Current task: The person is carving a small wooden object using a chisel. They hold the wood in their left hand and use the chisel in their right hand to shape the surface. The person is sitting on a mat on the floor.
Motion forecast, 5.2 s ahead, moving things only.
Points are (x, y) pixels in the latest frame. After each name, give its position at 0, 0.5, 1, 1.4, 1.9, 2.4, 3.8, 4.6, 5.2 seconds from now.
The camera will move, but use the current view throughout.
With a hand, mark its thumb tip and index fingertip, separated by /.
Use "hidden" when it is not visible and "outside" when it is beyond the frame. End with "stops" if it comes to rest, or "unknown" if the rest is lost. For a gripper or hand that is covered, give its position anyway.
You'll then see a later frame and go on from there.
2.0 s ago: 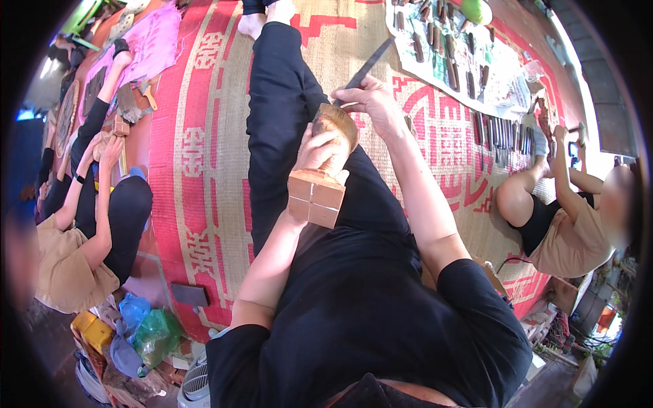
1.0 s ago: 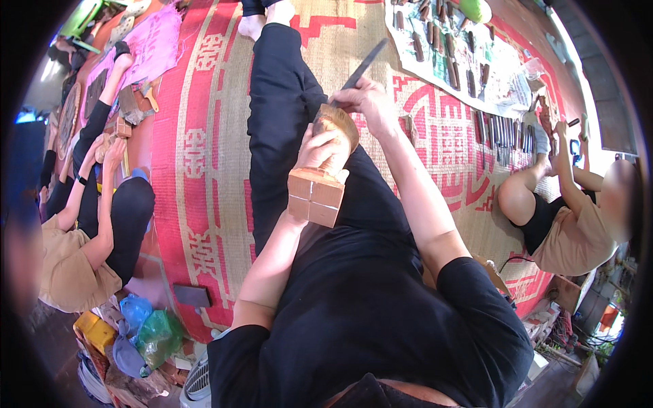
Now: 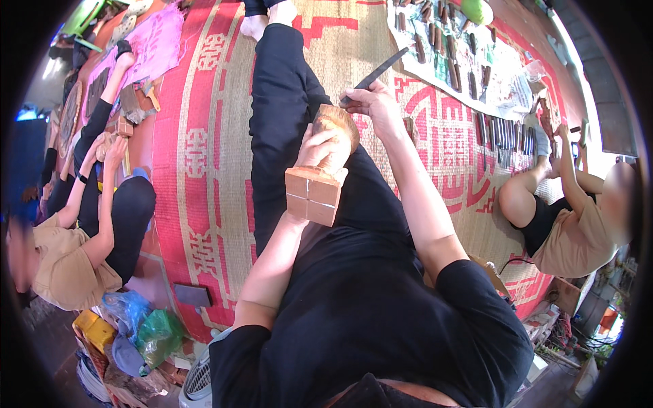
long flat dark metal chisel: (373, 75) (370, 76) (359, 79) (364, 81) (360, 82) (363, 87) (362, 81) (365, 86) (381, 83)
right hand: (349, 91)/(348, 89) (346, 92)/(346, 90) (338, 100)/(339, 98) (344, 100)/(341, 96) (338, 106)/(339, 102) (341, 109)/(340, 107) (342, 100)/(342, 98) (343, 103)/(344, 99) (357, 97)/(356, 94)

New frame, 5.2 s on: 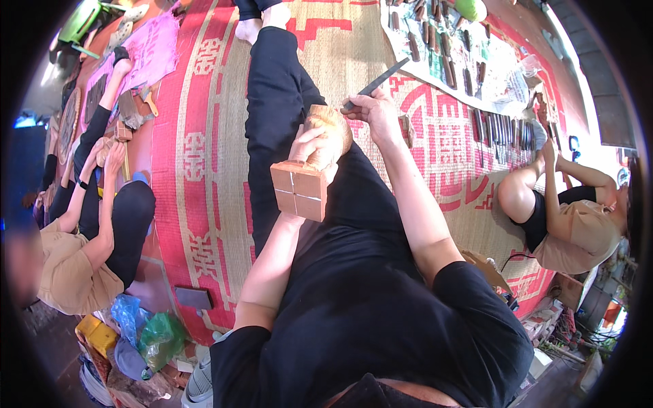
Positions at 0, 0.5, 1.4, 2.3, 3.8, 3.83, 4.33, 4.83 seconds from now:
long flat dark metal chisel: (375, 83) (377, 89) (379, 89) (387, 90) (360, 83) (364, 80) (367, 75) (368, 76)

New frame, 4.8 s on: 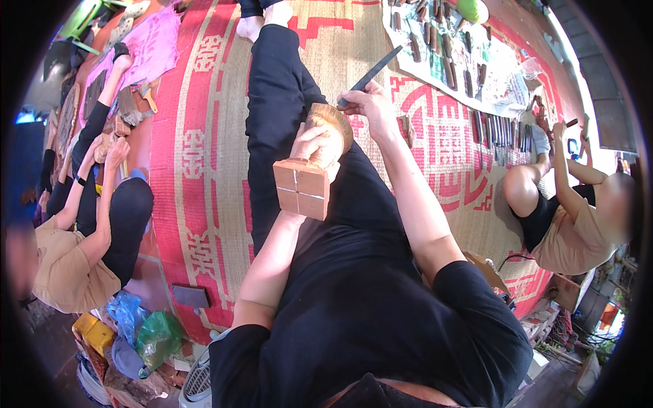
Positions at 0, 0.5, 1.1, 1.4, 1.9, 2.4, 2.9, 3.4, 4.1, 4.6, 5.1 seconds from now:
long flat dark metal chisel: (369, 75) (354, 76) (396, 83) (395, 94) (385, 102) (376, 103) (367, 99) (375, 85) (362, 85) (351, 85) (352, 83)
left hand: (338, 161)/(329, 140) (337, 161)/(328, 140) (326, 154)/(313, 129) (323, 155)/(313, 129) (336, 168)/(326, 139) (334, 163)/(324, 138) (333, 163)/(322, 141) (333, 162)/(321, 140) (331, 160)/(322, 137) (331, 160)/(327, 144) (335, 164)/(323, 140)
right hand: (343, 92)/(345, 91) (334, 94)/(334, 92) (369, 92)/(371, 94) (366, 104)/(368, 105) (356, 117)/(358, 115) (344, 123)/(345, 118) (344, 113)/(345, 110) (346, 105)/(347, 103) (340, 104)/(340, 101) (333, 108)/(333, 104) (333, 103)/(335, 102)

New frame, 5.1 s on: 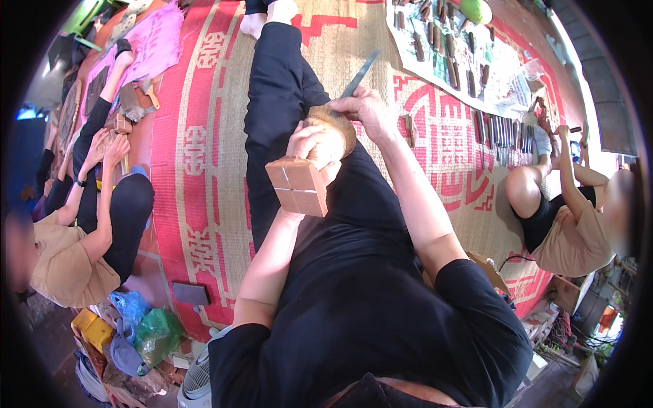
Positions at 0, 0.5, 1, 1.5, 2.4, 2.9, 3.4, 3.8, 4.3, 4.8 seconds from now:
long flat dark metal chisel: (356, 82) (362, 76) (371, 76) (378, 81) (387, 93) (394, 100) (392, 97) (390, 96) (388, 98) (376, 88)
right hand: (337, 101)/(338, 100) (339, 98)/(341, 96) (345, 93)/(348, 92) (351, 100)/(352, 98) (358, 105)/(359, 103) (365, 105)/(366, 105) (363, 105)/(364, 104) (362, 106)/(363, 106) (362, 104)/(359, 104) (347, 107)/(347, 104)

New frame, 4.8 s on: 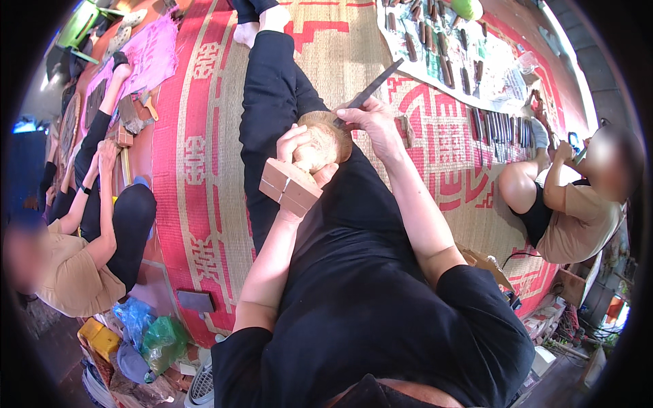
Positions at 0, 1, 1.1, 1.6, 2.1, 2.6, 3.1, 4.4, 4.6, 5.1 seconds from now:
long flat dark metal chisel: (369, 91) (367, 78) (352, 82) (345, 81) (354, 81) (356, 87) (369, 86) (372, 104) (387, 101) (392, 109)
right hand: (341, 111)/(342, 108) (339, 100)/(340, 99) (332, 108)/(333, 105) (325, 108)/(326, 107) (334, 104)/(335, 100) (337, 108)/(339, 105) (345, 108)/(343, 104) (344, 121)/(344, 115) (358, 111)/(357, 111) (363, 116)/(362, 114)

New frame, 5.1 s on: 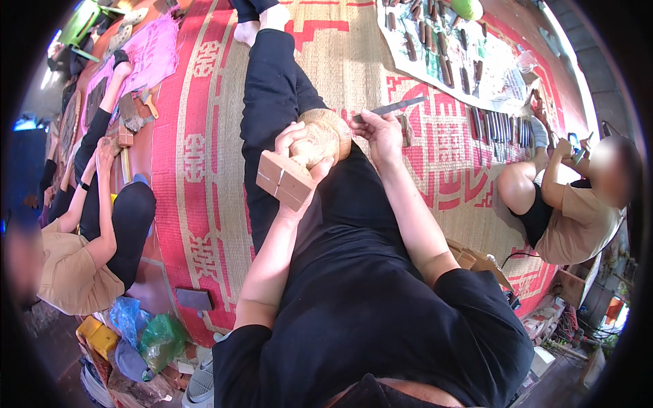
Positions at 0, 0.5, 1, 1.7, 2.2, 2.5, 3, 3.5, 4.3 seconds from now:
long flat dark metal chisel: (390, 108) (393, 110) (397, 108) (402, 106) (380, 112) (392, 110) (389, 106) (390, 113) (384, 121)
left hand: (333, 159)/(306, 131) (333, 159)/(304, 130) (337, 164)/(307, 131) (331, 153)/(307, 130) (330, 151)/(308, 131) (330, 151)/(310, 131) (330, 151)/(310, 132) (327, 151)/(307, 132) (326, 147)/(307, 131)
right hand: (361, 115)/(360, 113) (366, 113)/(364, 113) (366, 113)/(365, 111) (372, 111)/(372, 112) (344, 128)/(347, 122) (360, 116)/(360, 115) (359, 115)/(358, 113) (359, 121)/(359, 119) (351, 129)/(351, 127)

